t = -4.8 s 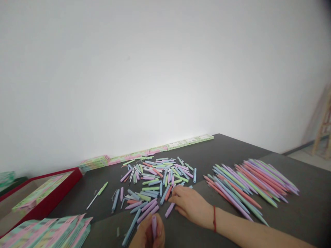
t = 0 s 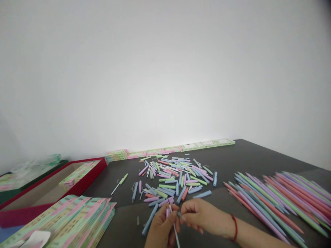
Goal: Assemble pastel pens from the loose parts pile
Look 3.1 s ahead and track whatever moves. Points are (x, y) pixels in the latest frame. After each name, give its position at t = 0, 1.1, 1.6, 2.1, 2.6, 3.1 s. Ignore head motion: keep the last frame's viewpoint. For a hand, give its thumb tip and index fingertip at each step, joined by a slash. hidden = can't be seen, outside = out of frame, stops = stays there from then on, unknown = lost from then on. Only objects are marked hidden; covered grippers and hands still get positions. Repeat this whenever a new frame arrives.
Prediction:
purple pen barrel: (168, 215) (170, 216) (171, 218) (175, 223) (175, 222) (176, 228)
white ink refill: (175, 230) (177, 232) (178, 230) (181, 229) (181, 230) (186, 200)
left hand: (176, 210)/(176, 212) (178, 210)/(177, 218) (181, 213)/(183, 217) (186, 220)/(190, 225) (186, 221)/(188, 231) (178, 215)/(186, 224)
right hand: (184, 221)/(185, 224) (182, 219)/(180, 217) (182, 200)/(182, 205) (182, 197)/(177, 201) (178, 212)/(177, 219) (190, 180)/(187, 186)

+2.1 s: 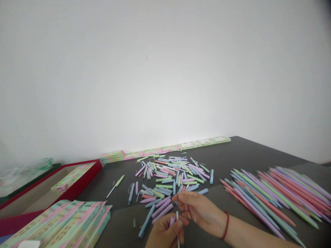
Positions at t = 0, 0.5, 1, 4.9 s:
white ink refill: (178, 229) (178, 230) (182, 200) hidden
left hand: (183, 220)/(187, 225) (183, 221)/(185, 231) (174, 216)/(182, 224) (183, 225)/(186, 226)
right hand: (178, 197)/(173, 201) (174, 212)/(173, 220) (186, 180)/(183, 185) (182, 211)/(183, 213)

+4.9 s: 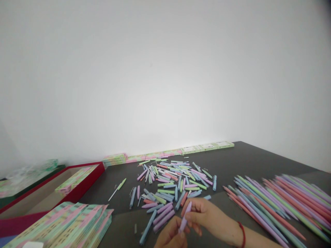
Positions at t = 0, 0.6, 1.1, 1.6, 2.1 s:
purple pen barrel: (180, 232) (176, 234) (179, 236) (180, 239) (180, 239)
purple pen tip section: (186, 215) (188, 225) (190, 229) (190, 236) (185, 237)
left hand: (185, 233)/(188, 234) (173, 241)/(179, 225) (172, 236)/(179, 230) (171, 236)/(178, 237) (172, 238)/(178, 238)
right hand: (184, 218)/(185, 220) (190, 239)/(187, 229) (194, 239)/(194, 239) (190, 234)/(196, 246) (189, 239)/(193, 243)

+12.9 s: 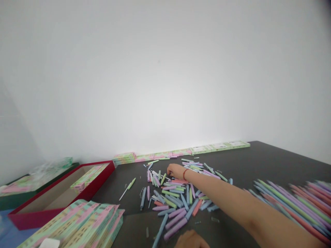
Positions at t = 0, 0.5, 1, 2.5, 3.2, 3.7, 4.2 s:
right hand: (167, 176)/(166, 174) (167, 178)/(167, 174) (186, 200)/(180, 199) (216, 237)/(213, 237) (214, 233)/(209, 232) (214, 234)/(207, 232) (212, 236)/(205, 231)

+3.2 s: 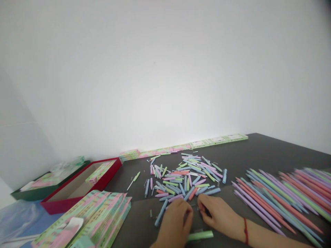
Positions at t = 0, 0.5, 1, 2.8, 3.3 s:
green pen part with white refill: (134, 180) (134, 179) hidden (159, 177) (159, 177)
left hand: (188, 213)/(192, 216) (138, 173)/(136, 171) (159, 171)/(157, 170) unknown
right hand: (206, 212)/(202, 212) (206, 214)/(200, 212) (205, 215)/(199, 212) (188, 154)/(188, 152) (185, 160)/(185, 158)

